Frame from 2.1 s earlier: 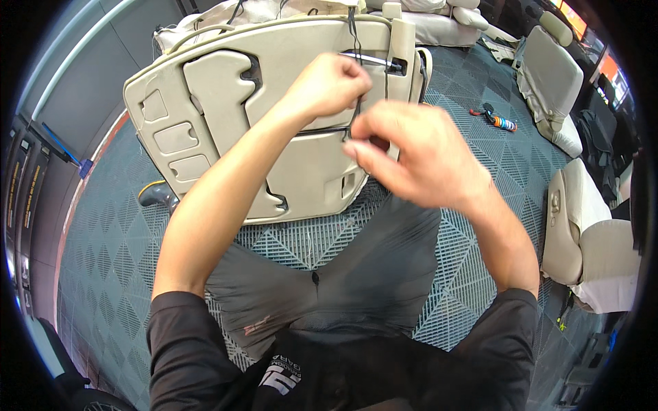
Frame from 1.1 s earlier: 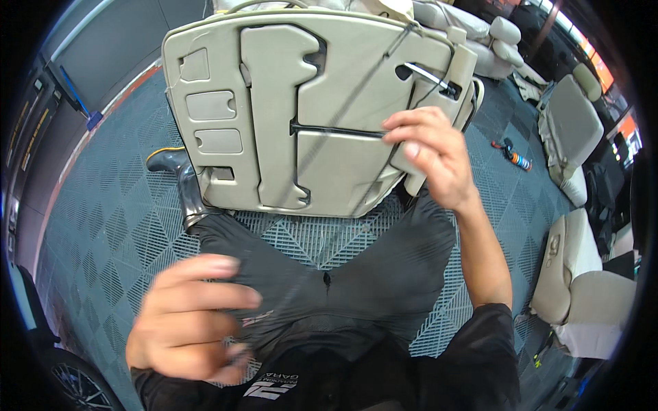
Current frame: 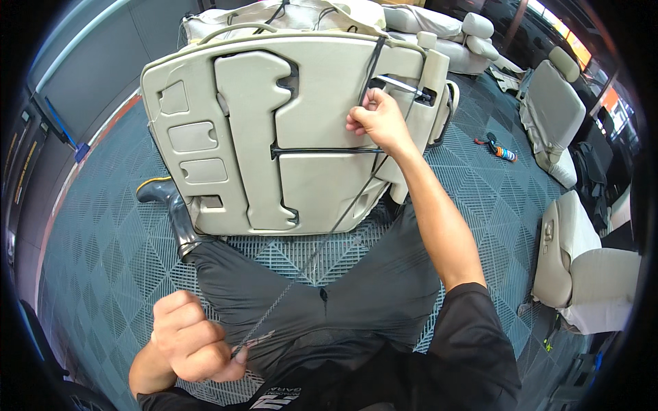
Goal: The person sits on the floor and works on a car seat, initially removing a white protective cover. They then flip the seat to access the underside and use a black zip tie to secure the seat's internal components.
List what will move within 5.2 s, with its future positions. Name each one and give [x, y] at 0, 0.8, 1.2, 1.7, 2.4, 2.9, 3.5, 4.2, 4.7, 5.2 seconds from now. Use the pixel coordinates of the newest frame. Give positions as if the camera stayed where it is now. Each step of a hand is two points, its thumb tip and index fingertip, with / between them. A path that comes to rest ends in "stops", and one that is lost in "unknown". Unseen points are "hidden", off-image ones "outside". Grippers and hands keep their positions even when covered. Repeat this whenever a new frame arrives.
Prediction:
black elastic cord: [334, 228] [388, 168] [428, 181] [424, 120] [385, 115] [304, 167] [326, 188] [400, 170] [389, 166] [388, 166]
left hand: [241, 342]/[214, 345] [385, 217]/[379, 215] [418, 150]/[415, 148] [398, 97]/[403, 88] [347, 140]/[353, 128] [175, 275]/[176, 275] [222, 222]/[218, 223] [403, 143]/[403, 138] [395, 133]/[394, 128] [403, 152]/[396, 147]
right hand: [351, 107]/[356, 114] [470, 179]/[441, 140] [446, 141]/[445, 144] [410, 88]/[405, 87] [428, 97]/[421, 81] [404, 119]/[406, 97] [403, 114]/[400, 90] [414, 131]/[400, 98] [438, 126]/[436, 116] [429, 140]/[410, 139]

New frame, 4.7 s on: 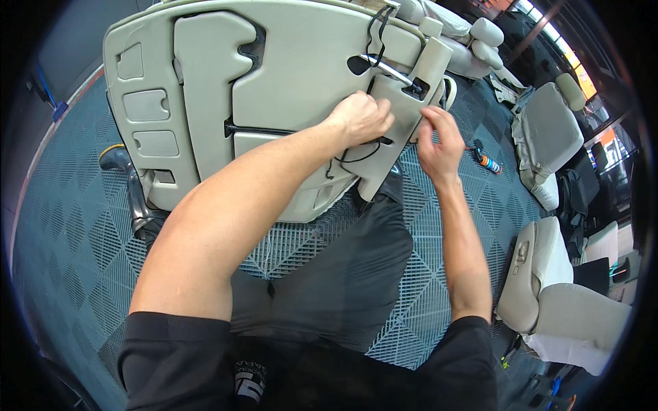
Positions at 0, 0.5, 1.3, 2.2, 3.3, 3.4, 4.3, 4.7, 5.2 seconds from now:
black elastic cord: [360, 157] [359, 156] [363, 121] [345, 168] [332, 178] [317, 192] [304, 185] [293, 191] [311, 169]
left hand: [373, 122]/[373, 116] [379, 144]/[372, 137] [366, 169]/[348, 162] [347, 163]/[328, 158] [325, 238]/[311, 234] [298, 270]/[283, 265] [252, 272]/[252, 263] [246, 271]/[248, 263] [266, 236]/[270, 228]
right hand: [425, 122]/[425, 110] [412, 134]/[390, 131] [410, 140]/[405, 133] [387, 132]/[402, 128] [405, 156]/[420, 157] [399, 168]/[397, 169] [341, 138]/[339, 139] [325, 140]/[324, 145] [299, 187]/[293, 186]

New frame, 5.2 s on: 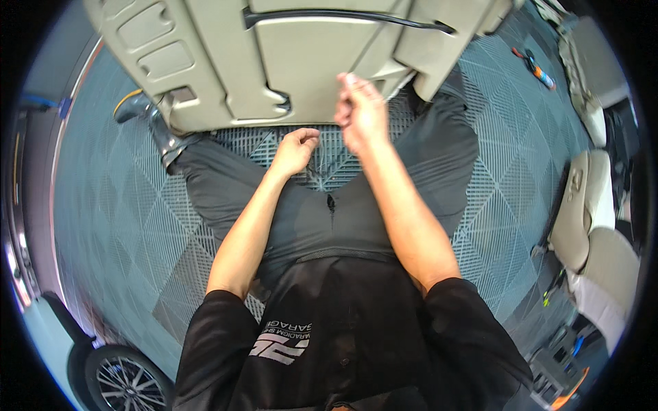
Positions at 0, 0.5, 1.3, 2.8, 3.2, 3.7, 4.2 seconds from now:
black elastic cord: [362, 57] [355, 80] [347, 71] [362, 97] [316, 86] [209, 147] outside
left hand: [314, 143]/[317, 134] [328, 125]/[334, 125] [337, 113]/[340, 115] [352, 135]/[344, 127] [258, 149]/[259, 126] [90, 261]/[77, 240] unknown
right hand: [349, 78]/[341, 78] [332, 145]/[334, 138] [309, 178]/[320, 187] [340, 167]/[340, 164] [359, 132]/[359, 107] [235, 139]/[235, 128] outside/[358, 16]

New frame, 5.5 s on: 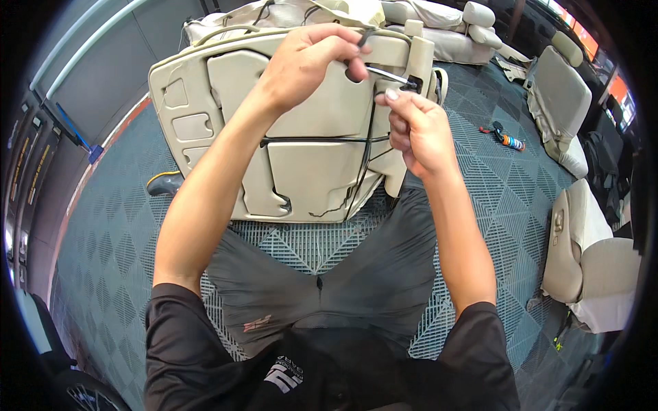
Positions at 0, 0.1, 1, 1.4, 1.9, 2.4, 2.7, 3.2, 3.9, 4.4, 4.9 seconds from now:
black elastic cord: [367, 149] [364, 149] [223, 212] [197, 202] [246, 255] [256, 256] [294, 201] [350, 137] [359, 131] stops
left hand: [348, 50]/[365, 47] [341, 58]/[364, 52] [198, 237]/[198, 221] [160, 225]/[170, 228] [210, 286]/[206, 279] [225, 243]/[230, 223] [248, 60]/[253, 60] [322, 7]/[317, 11] [335, 10]/[331, 3] outside outside
right hand: [391, 96]/[380, 108] [384, 88]/[374, 99] [252, 187]/[242, 167] [257, 190]/[260, 187] [256, 250]/[260, 245] [261, 260]/[268, 255] [270, 270]/[273, 265] [296, 285]/[293, 278] [298, 276]/[291, 269] [288, 272]/[286, 269] [284, 274]/[282, 276]

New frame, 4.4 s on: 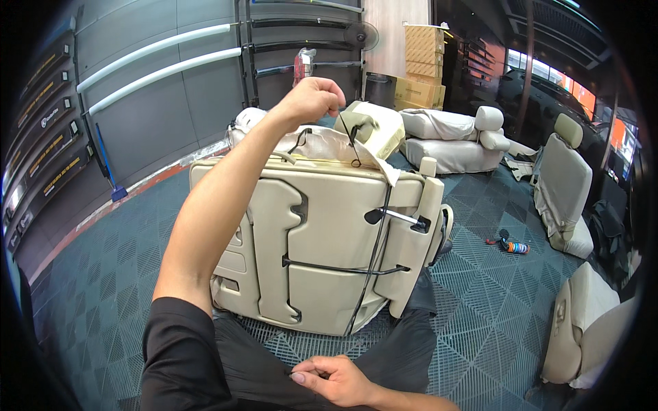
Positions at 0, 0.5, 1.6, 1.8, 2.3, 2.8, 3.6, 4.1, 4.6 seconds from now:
black elastic cord: [370, 272] [371, 267] [345, 303] [338, 316] [303, 304] [269, 312] [300, 341] [299, 309] [267, 313]
left hand: [336, 106]/[341, 106] [344, 96]/[341, 100] [275, 287]/[296, 278] [273, 306]/[299, 289] [291, 315]/[293, 301] [244, 347]/[246, 341] [272, 330]/[275, 323] [298, 321]/[303, 324] [282, 350]/[282, 347]
right hand: [296, 377]/[294, 374] [291, 378]/[289, 378] [295, 331]/[289, 335] [304, 325]/[298, 325] [306, 306]/[298, 309] [276, 313]/[290, 296] [273, 348]/[275, 344] [257, 305]/[262, 301] [251, 291]/[255, 290]

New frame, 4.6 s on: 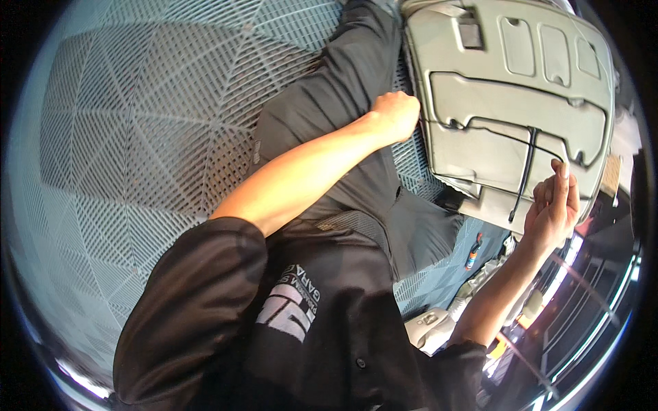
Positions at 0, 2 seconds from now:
black elastic cord: [499, 134] [607, 139]
right hand: [563, 170]/[555, 159] [591, 159]/[583, 148]

